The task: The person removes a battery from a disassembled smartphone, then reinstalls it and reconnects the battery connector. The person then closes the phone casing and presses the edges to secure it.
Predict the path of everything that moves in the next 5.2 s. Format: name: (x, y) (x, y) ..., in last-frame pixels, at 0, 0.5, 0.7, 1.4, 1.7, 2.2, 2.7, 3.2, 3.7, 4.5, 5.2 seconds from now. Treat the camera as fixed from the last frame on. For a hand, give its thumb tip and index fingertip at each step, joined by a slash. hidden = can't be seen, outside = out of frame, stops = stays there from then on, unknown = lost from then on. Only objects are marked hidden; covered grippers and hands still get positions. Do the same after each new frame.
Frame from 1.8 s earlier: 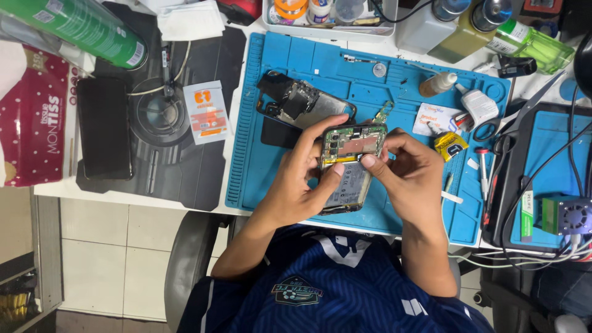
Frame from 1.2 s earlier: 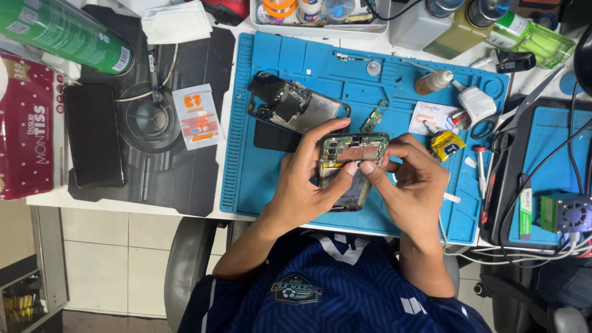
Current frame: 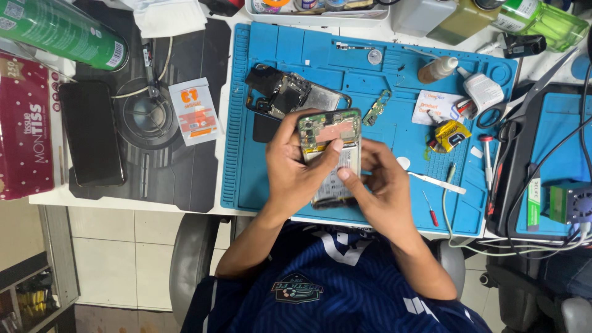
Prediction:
opened smartphone with exposed battery and circuit board: (331, 157) (338, 196) (344, 201) (340, 191) stops
left hand: (339, 143)/(324, 113) (311, 171)/(331, 165) (320, 181)/(324, 170) (319, 181)/(322, 162) stops
right hand: (343, 173)/(352, 143) (348, 187)/(326, 168) (349, 190)/(326, 171) (359, 199)/(333, 169) (356, 198)/(331, 170) (354, 192)/(329, 172) stops

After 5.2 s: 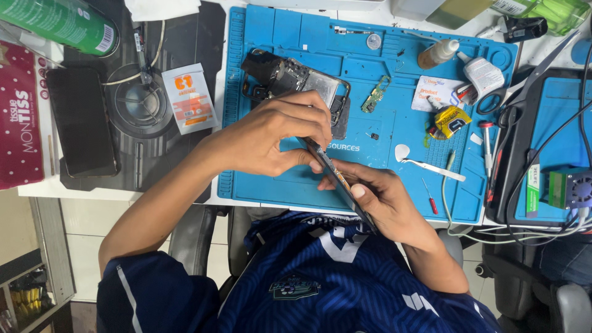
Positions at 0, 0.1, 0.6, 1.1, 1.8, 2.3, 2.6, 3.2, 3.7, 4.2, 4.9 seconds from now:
opened smartphone with exposed battery and circuit board: (339, 182) (340, 182) (339, 182) (341, 181) (341, 182) (346, 180) (346, 175) (356, 162) (359, 181) (362, 187) (365, 193)
left hand: (316, 171)/(321, 154) (317, 171)/(320, 154) (316, 170)/(320, 154) (317, 169)/(322, 151) (318, 170)/(323, 150) (320, 170)/(323, 152) (324, 165)/(327, 145) (351, 187)/(354, 159) (353, 185)/(359, 170) (351, 185)/(351, 170) (359, 181)/(364, 166)
right hand: (352, 186)/(328, 162) (353, 186)/(327, 162) (353, 186)/(328, 161) (356, 184)/(328, 162) (356, 182)/(328, 163) (354, 188)/(333, 158) (355, 184)/(344, 149) (367, 180)/(362, 143) (367, 191)/(354, 153) (371, 190)/(356, 160) (371, 193)/(356, 164)

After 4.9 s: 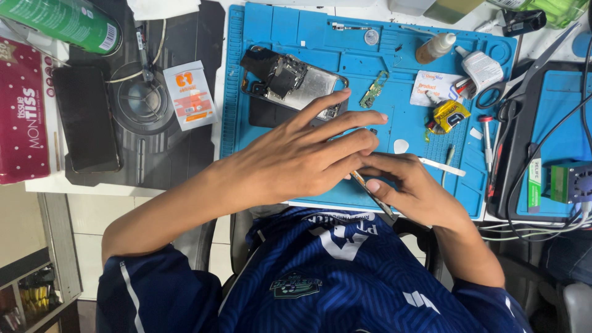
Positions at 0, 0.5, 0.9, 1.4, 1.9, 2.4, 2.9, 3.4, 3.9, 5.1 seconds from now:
opened smartphone with exposed battery and circuit board: (363, 184) (356, 190) (354, 191) (352, 192) (352, 192) (366, 176) (431, 160) (406, 160) (348, 120) (361, 114)
black phone back frame with shield plate: (294, 82) (294, 82) (294, 82) (294, 82) (294, 82) (294, 82) (294, 88) (304, 90) stops
left hand: (355, 171)/(360, 156) (348, 167)/(367, 155) (359, 164)/(369, 155) (352, 166)/(364, 159) (344, 158)/(358, 162) (361, 152)/(390, 107) (265, 112)/(268, 39) (276, 118)/(278, 45) (341, 147)/(331, 121) (356, 127)/(343, 121)
right hand: (369, 185)/(355, 157) (365, 186)/(351, 163) (368, 191)/(359, 150) (367, 194)/(356, 157) (366, 192)/(356, 159) (391, 190)/(357, 155) (472, 171)/(421, 127) (429, 176)/(396, 132) (327, 153)/(375, 109) (331, 142)/(386, 101)

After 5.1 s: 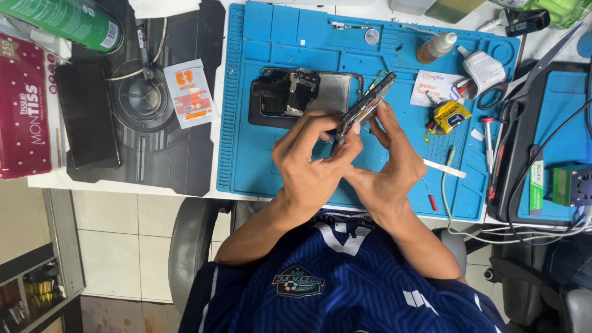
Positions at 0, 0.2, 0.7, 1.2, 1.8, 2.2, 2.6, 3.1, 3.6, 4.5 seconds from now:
opened smartphone with exposed battery and circuit board: (361, 115) (362, 115) (364, 115) (351, 107) (340, 158) (337, 162) stops
left hand: (355, 129)/(342, 123) (356, 130)/(343, 124) (356, 131)/(343, 125) (355, 121)/(335, 120) (346, 148)/(341, 104) (332, 146)/(322, 122) (333, 142)/(322, 111) stops
right hand: (330, 143)/(386, 102) (335, 139)/(387, 102) (335, 139)/(388, 102) (331, 154)/(366, 100) (360, 178)/(345, 139) (368, 169)/(331, 166) (368, 165)/(330, 157) stops

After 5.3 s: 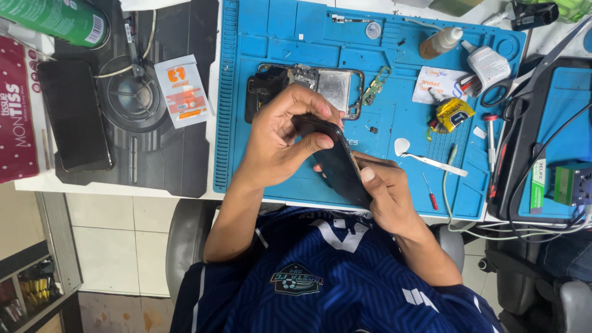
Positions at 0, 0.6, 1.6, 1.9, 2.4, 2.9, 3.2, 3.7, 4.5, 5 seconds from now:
opened smartphone with exposed battery and circuit board: (337, 161) (337, 162) (360, 202) (361, 201) (362, 203) (354, 187) (357, 169) (382, 129) (370, 173) (373, 174)
left hand: (336, 140)/(325, 112) (335, 143)/(324, 115) (327, 204)/(338, 190) (331, 193)/(341, 185) (338, 207)/(345, 189) (338, 166)/(341, 162) (341, 166)/(337, 137) (374, 174)/(366, 106) (364, 190)/(371, 147) (372, 194)/(370, 155)
right hand: (366, 169)/(331, 164) (366, 170)/(331, 164) (369, 223)/(363, 181) (368, 224)/(366, 179) (369, 225)/(364, 182) (374, 201)/(357, 164) (388, 162)/(348, 169) (381, 174)/(396, 133) (390, 180)/(389, 164) (388, 180)/(390, 163)

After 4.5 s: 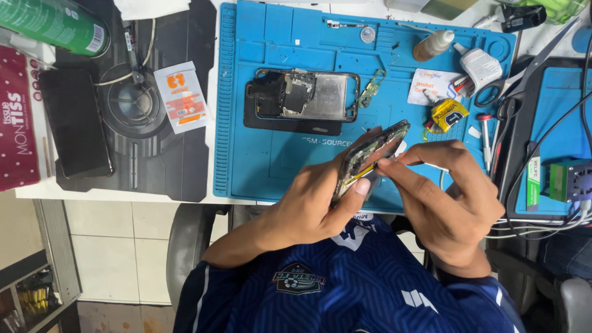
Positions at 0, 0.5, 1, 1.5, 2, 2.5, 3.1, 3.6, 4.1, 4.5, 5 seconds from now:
opened smartphone with exposed battery and circuit board: (368, 166) (370, 167) (372, 166) (378, 174) (386, 190) (388, 197) (389, 200) (379, 198) (375, 192) (372, 176) (363, 144)
left hand: (363, 183)/(368, 142) (370, 187)/(368, 148) (371, 190)/(370, 142) (377, 197)/(378, 149) (383, 205)/(384, 167) (382, 213)/(386, 171) (383, 215)/(384, 175) (376, 202)/(386, 163) (369, 189)/(379, 147) (364, 181)/(372, 126) (373, 165)/(340, 91)
right hand: (388, 173)/(386, 155) (386, 172)/(387, 154) (388, 183)/(386, 156) (403, 181)/(424, 157) (404, 184)/(410, 155) (401, 193)/(413, 166) (403, 196)/(423, 165) (396, 190)/(415, 155) (389, 183)/(402, 144) (382, 163)/(400, 110) (377, 179)/(374, 135)

